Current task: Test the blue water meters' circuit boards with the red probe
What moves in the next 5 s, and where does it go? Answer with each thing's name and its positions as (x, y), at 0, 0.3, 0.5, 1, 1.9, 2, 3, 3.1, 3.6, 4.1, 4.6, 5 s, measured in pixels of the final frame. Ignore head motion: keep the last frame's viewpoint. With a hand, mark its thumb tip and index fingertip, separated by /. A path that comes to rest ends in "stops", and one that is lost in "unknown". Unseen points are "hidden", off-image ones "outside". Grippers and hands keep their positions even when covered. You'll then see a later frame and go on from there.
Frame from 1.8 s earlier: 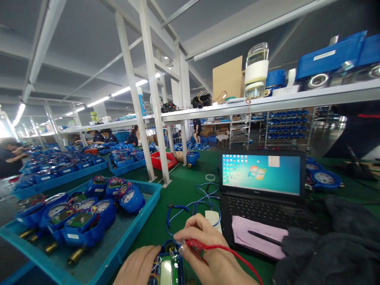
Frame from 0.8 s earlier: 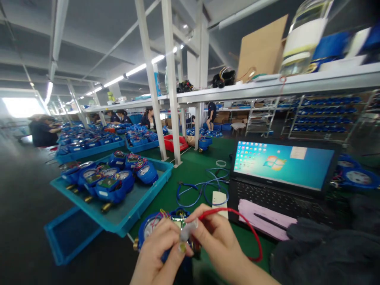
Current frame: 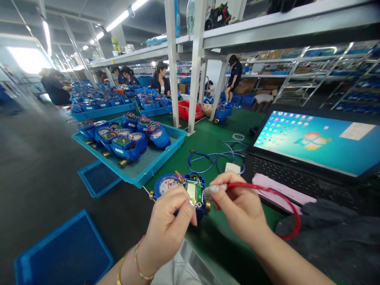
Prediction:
red cable probe with grey tip: (229, 186) (215, 184) (207, 192) (203, 198) (201, 197) (200, 195) (201, 203) (201, 203) (197, 203) stops
left hand: (190, 199)/(191, 229) (192, 211)/(183, 185) (195, 216)/(183, 180) (194, 211)/(183, 180) (195, 213)/(183, 180) (195, 213)/(183, 180) (194, 212)/(183, 181) (193, 211)/(183, 181) (193, 213)/(184, 182) (187, 206)/(183, 182) (184, 203)/(183, 180) (184, 204)/(183, 179)
right hand: (211, 184)/(213, 189) (204, 188)/(202, 190) (197, 197)/(195, 197) (193, 202)/(191, 201) (193, 199)/(189, 199) (193, 198)/(188, 198) (195, 207)/(188, 203) (194, 207)/(188, 203) (190, 203)/(186, 204) (189, 199)/(187, 206) stops

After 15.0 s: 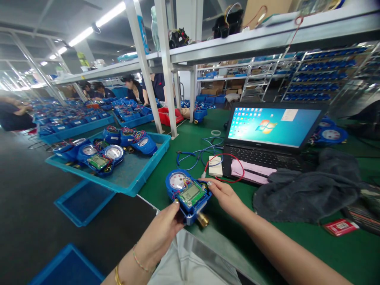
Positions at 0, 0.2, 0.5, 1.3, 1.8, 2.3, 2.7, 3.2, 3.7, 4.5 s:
blue-handled wire cutters: (182, 156) (182, 156) (182, 156) (182, 156) (182, 156) (182, 156) (182, 156) (178, 154) (197, 139) (206, 198)
left hand: (180, 197)/(188, 199) (186, 215)/(193, 225) (173, 194)/(174, 194) (184, 183)/(185, 185) (180, 186)/(181, 189) (178, 183)/(176, 188) (178, 182)/(176, 185) unknown
right hand: (205, 186)/(197, 184) (207, 180)/(199, 183) (208, 182)/(201, 182) (201, 201)/(203, 179) (200, 204)/(202, 179) (194, 218)/(201, 180) (205, 167)/(206, 166) (174, 167)/(180, 149) (195, 135)/(193, 140) (208, 209)/(206, 209)

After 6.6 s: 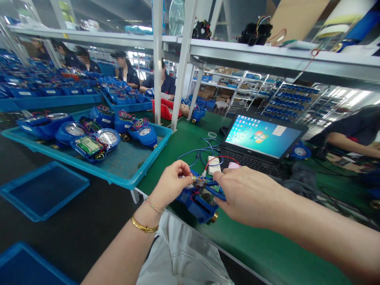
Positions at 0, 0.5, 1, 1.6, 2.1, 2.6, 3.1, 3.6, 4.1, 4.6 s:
blue water meter with open circuit board: (198, 199) (199, 198) (201, 196) (203, 198) (207, 195) (214, 198) (221, 199) (221, 199) (201, 189) (187, 184)
red cable probe with grey tip: (208, 163) (208, 163) (208, 163) (208, 163) (212, 165) (226, 166) (271, 171) (278, 159) (268, 157) (310, 187)
blue-handled wire cutters: (213, 188) (212, 192) (199, 151) (178, 159) stops
left hand: (194, 179)/(189, 175) (195, 178)/(188, 173) (193, 177)/(189, 174) (192, 174)/(190, 175) (211, 223)/(201, 178) (229, 206)/(207, 178) (225, 180)/(220, 196) (193, 182)/(195, 204) (187, 183)/(186, 172) (249, 187)/(249, 188)
right hand: (218, 196)/(220, 190) (216, 197)/(220, 193) (196, 150)/(201, 151) (201, 169)/(201, 170) (206, 179)/(205, 180) unknown

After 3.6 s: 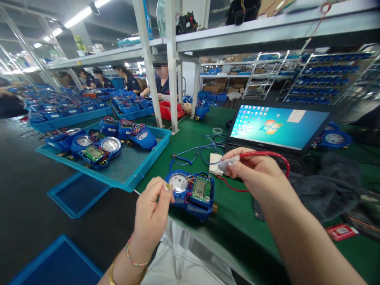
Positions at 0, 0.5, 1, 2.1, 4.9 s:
blue water meter with open circuit board: (191, 192) (190, 190) (182, 185) stops
small red box: (341, 232) (341, 232) (341, 232) (320, 216) (312, 216)
left hand: (168, 184)/(171, 207) (170, 186)/(168, 174) (226, 190)/(229, 190) (279, 197)/(283, 201) (281, 198)/(285, 203)
right hand: (223, 160)/(223, 161) (214, 167)/(215, 165) (233, 196)/(233, 214) (302, 211)/(322, 225) (304, 212)/(308, 218)

